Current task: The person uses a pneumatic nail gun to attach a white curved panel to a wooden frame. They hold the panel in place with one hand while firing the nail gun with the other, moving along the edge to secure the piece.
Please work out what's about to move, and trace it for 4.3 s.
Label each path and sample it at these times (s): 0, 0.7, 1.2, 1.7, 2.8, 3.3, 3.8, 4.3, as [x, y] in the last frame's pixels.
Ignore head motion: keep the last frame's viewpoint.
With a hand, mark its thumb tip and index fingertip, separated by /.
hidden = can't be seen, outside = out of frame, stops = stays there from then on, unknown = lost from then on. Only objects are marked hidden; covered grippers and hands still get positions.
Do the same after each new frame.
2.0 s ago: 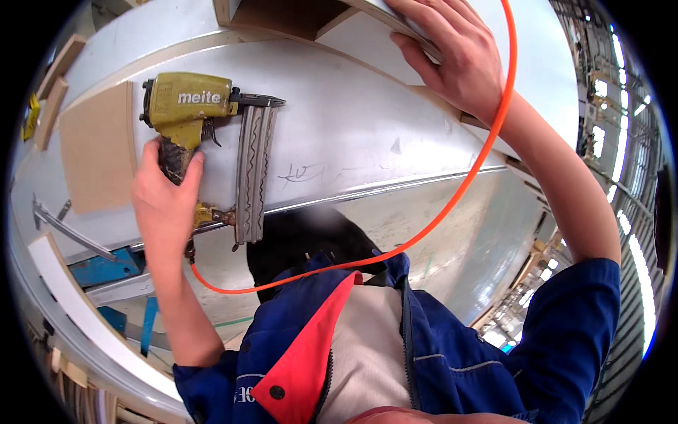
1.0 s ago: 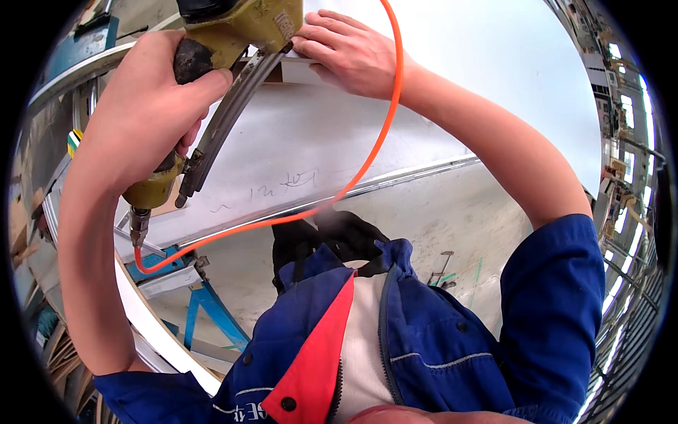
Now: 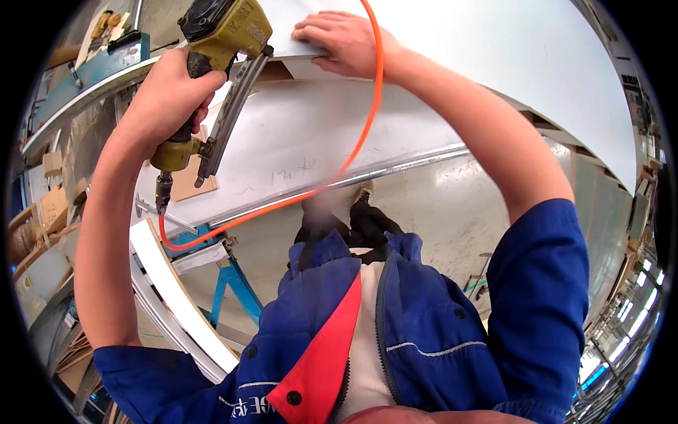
yellow pneumatic nail gun with orange hose: [215, 64] [321, 44] [333, 36] [316, 38] [271, 48] [252, 53] [238, 138] [325, 193]
left hand: [221, 76]/[207, 87] [332, 62]/[311, 61] [338, 60]/[316, 58] [322, 64]/[303, 65] [280, 68]/[260, 78] [261, 74]/[243, 87] [258, 150]/[246, 166] [321, 215]/[309, 207]
right hand: [321, 55]/[303, 33] [385, 65]/[384, 38] [383, 64]/[385, 34] [376, 62]/[378, 16] [372, 63]/[378, 16] [373, 64]/[379, 18] [377, 76]/[385, 50] [483, 129]/[501, 120]

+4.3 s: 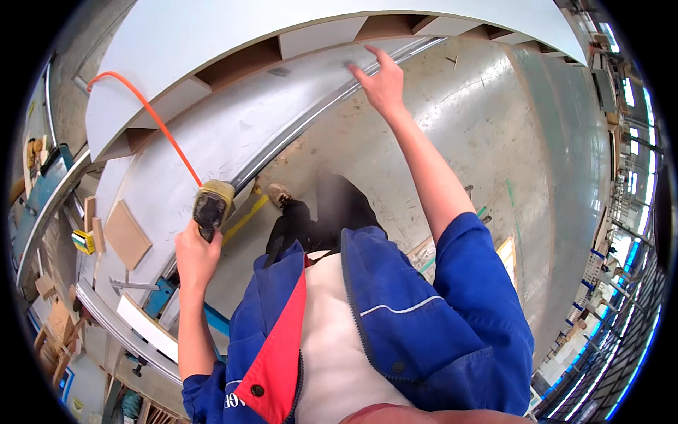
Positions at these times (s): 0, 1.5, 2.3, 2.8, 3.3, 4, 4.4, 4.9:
yellow pneumatic nail gun with orange hose: [213, 207] [185, 88] [199, 11] [181, 5] outside [191, 13] [199, 17] outside
left hand: [216, 228]/[206, 225] [190, 109]/[180, 127] [214, 24]/[192, 33] [192, 24]/[171, 33] [194, 20]/[171, 28] [200, 36]/[185, 39] [208, 37]/[195, 36] outside
right hand: [349, 67]/[367, 48] [334, 26]/[337, 23] [336, 19]/[322, 9] [333, 25]/[327, 19] [327, 22]/[319, 1] [321, 29]/[318, 11] [360, 0]/outside outside

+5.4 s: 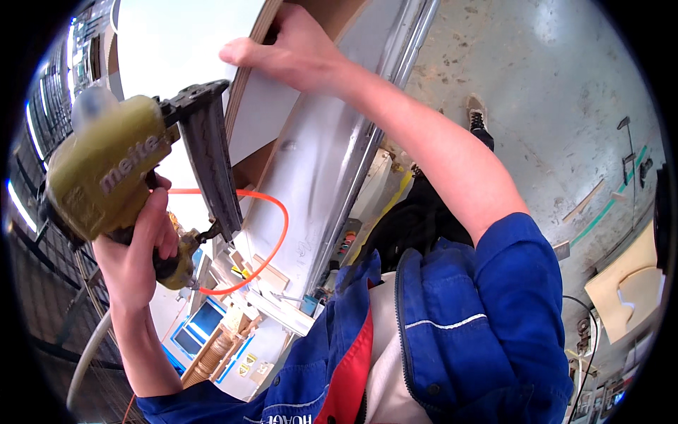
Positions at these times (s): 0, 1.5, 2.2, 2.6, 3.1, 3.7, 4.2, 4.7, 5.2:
yellow pneumatic nail gun with orange hose: [132, 180] [158, 206] [166, 221] [171, 226] [172, 233] [298, 284] [392, 238] [454, 237] [530, 216]
left hand: [161, 194]/[161, 177] [182, 214]/[183, 213] [180, 230]/[178, 219] [184, 235]/[184, 218] [192, 241]/[191, 233] [315, 290]/[306, 280] [402, 257]/[392, 255] [478, 250]/[469, 260] [547, 234]/[532, 245]
right hand: [227, 51]/[236, 25] [238, 39]/[250, 23] [232, 41]/[241, 19] [237, 39]/[249, 26] [249, 37]/[258, 24] [269, 93]/[266, 51] [313, 48]/[317, 25] outside unknown

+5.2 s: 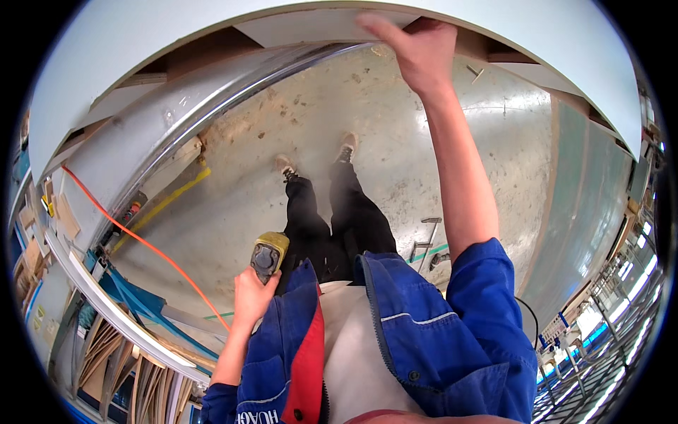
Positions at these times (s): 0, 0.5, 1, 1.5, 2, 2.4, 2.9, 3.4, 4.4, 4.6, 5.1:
yellow pneumatic nail gun with orange hose: [268, 254] [150, 234] [101, 62] [89, 83] outside outside outside outside outside outside outside
left hand: [277, 272]/[264, 275] [164, 263]/[165, 254] [99, 84]/[97, 85] [98, 104]/[102, 109] [150, 13]/[144, 21] outside outside [212, 15]/outside [222, 1]/outside [244, 6]/[216, 6] [275, 6]/[226, 36]
right hand: [364, 13]/outside [358, 7]/outside [362, 1]/outside [367, 1]/outside [361, 12]/outside [407, 8]/outside outside [366, 31]/outside [350, 27]/[340, 15] [346, 29]/[334, 17] [341, 27]/[338, 15]

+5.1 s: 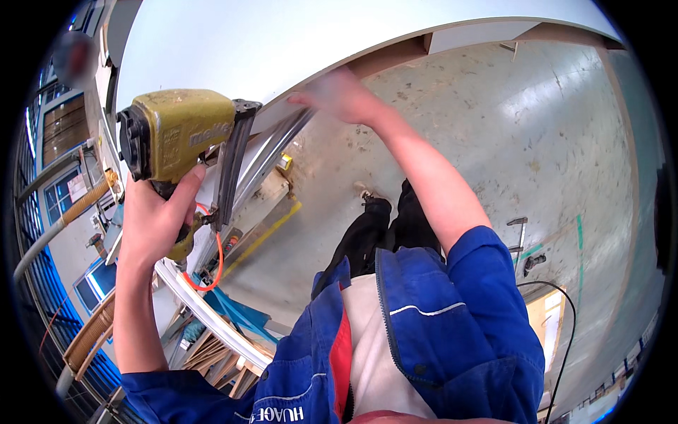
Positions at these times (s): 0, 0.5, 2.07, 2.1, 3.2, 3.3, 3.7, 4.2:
yellow pneumatic nail gun with orange hose: [189, 151] [194, 152] [178, 155] [176, 155] [167, 180] [170, 176] [175, 174] [268, 241]
left hand: [200, 166]/[199, 175] [208, 170]/[207, 173] [188, 175]/[188, 170] [188, 175]/[187, 171] [180, 188]/[181, 192] [181, 189]/[182, 192] [186, 187]/[182, 184] [277, 258]/[271, 249]
right hand: [291, 101]/[297, 85] [292, 97]/[295, 80] [301, 94]/[300, 79] [301, 93]/[301, 78] [257, 116]/[301, 55] [257, 116]/[300, 55] [261, 119]/[300, 55] [268, 105]/[302, 68]

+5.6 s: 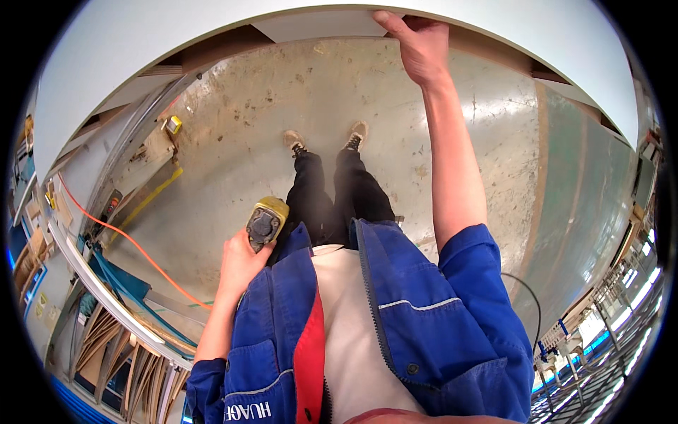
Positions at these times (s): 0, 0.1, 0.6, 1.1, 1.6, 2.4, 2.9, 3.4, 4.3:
yellow pneumatic nail gun with orange hose: [266, 223] [271, 223] [266, 223] [148, 130] [139, 62] [144, 50] outside outside outside
left hand: [269, 244]/[260, 234] [273, 243]/[266, 230] [270, 242]/[260, 231] [166, 168]/[160, 162] [139, 79]/[126, 97] [155, 67]/[149, 79] [260, 5]/[243, 14] outside outside
right hand: [374, 13]/outside [366, 13]/outside [362, 10]/outside [336, 11]/[373, 12] [329, 14]/[380, 21] [326, 15]/[354, 6] [339, 11]/outside [333, 15]/outside outside

